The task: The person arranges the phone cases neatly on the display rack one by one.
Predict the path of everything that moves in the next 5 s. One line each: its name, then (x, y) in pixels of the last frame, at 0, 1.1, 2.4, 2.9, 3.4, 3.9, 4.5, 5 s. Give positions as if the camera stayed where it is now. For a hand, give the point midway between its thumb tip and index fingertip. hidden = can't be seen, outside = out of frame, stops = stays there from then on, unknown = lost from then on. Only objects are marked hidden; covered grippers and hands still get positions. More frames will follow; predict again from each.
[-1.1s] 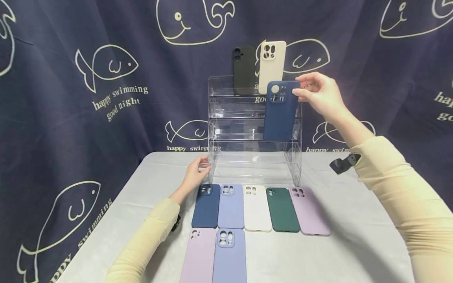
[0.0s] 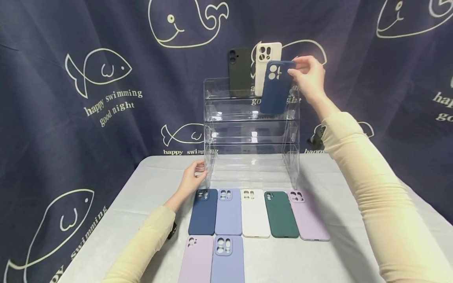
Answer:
dark blue phone case: (277, 87) (268, 92) stops
right hand: (296, 65) (288, 76) (276, 117) (266, 145) (254, 171) (249, 188) (238, 216) (235, 235)

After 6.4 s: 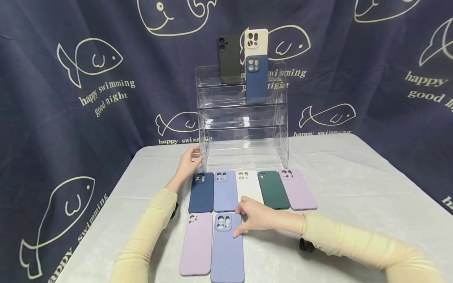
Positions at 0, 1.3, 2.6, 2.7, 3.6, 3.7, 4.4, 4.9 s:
periwinkle phone case: (227, 247) (233, 220) (236, 164) (236, 161) (241, 118) (240, 115) (235, 85) (234, 74)
right hand: (240, 227) (239, 191) (246, 141) (247, 136) (254, 94) (253, 89) (249, 59) (248, 50)

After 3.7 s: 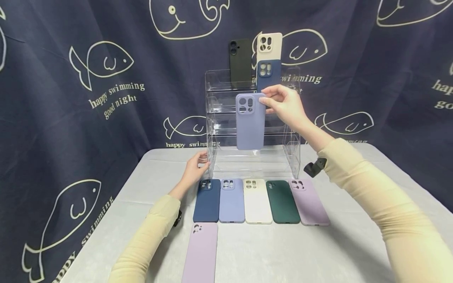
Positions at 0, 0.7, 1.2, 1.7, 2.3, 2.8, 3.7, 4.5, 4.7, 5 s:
periwinkle phone case: (251, 121) (247, 90) (246, 78) (243, 82) (240, 87) stops
right hand: (266, 95) (262, 63) (261, 53) (257, 58) (256, 66) (264, 72) (294, 92) (305, 127) (304, 134) (303, 143)

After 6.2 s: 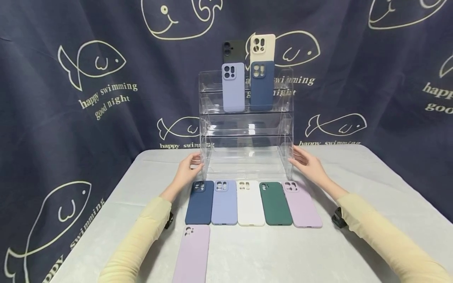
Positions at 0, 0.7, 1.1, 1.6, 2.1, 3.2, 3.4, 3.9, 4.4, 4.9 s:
lilac phone case: (192, 256) (192, 256) (192, 256) (192, 256) (192, 256) (190, 267) (190, 266) (193, 254) (201, 238) (210, 221)
left hand: (206, 159) (201, 171) (197, 191) (197, 215) (194, 226) (189, 241) (188, 241) (191, 226) (202, 209) (209, 195)

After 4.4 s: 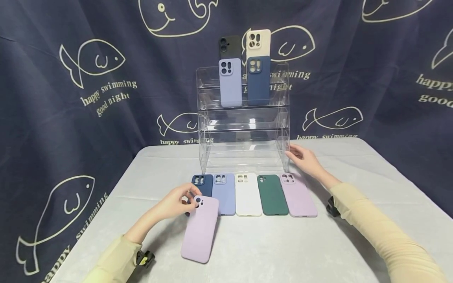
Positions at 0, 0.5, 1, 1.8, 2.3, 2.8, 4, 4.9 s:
lilac phone case: (200, 229) (209, 212) (219, 187) (236, 150) (243, 126) (248, 110) (258, 104) (260, 106)
left hand: (201, 202) (208, 188) (212, 166) (232, 130) (237, 106) (242, 90) (254, 86) (250, 92)

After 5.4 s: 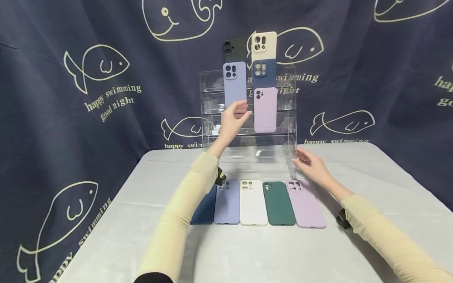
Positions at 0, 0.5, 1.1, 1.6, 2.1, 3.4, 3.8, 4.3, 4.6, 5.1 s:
dark blue phone case: (205, 207) (205, 207) (205, 207) (205, 207) (205, 207) (205, 207) (193, 205) (194, 205) (193, 204) (192, 196)
left hand: (253, 106) (239, 125) (223, 139) (207, 151) (198, 160) (203, 183) (203, 185) (202, 185) (201, 181) (200, 170)

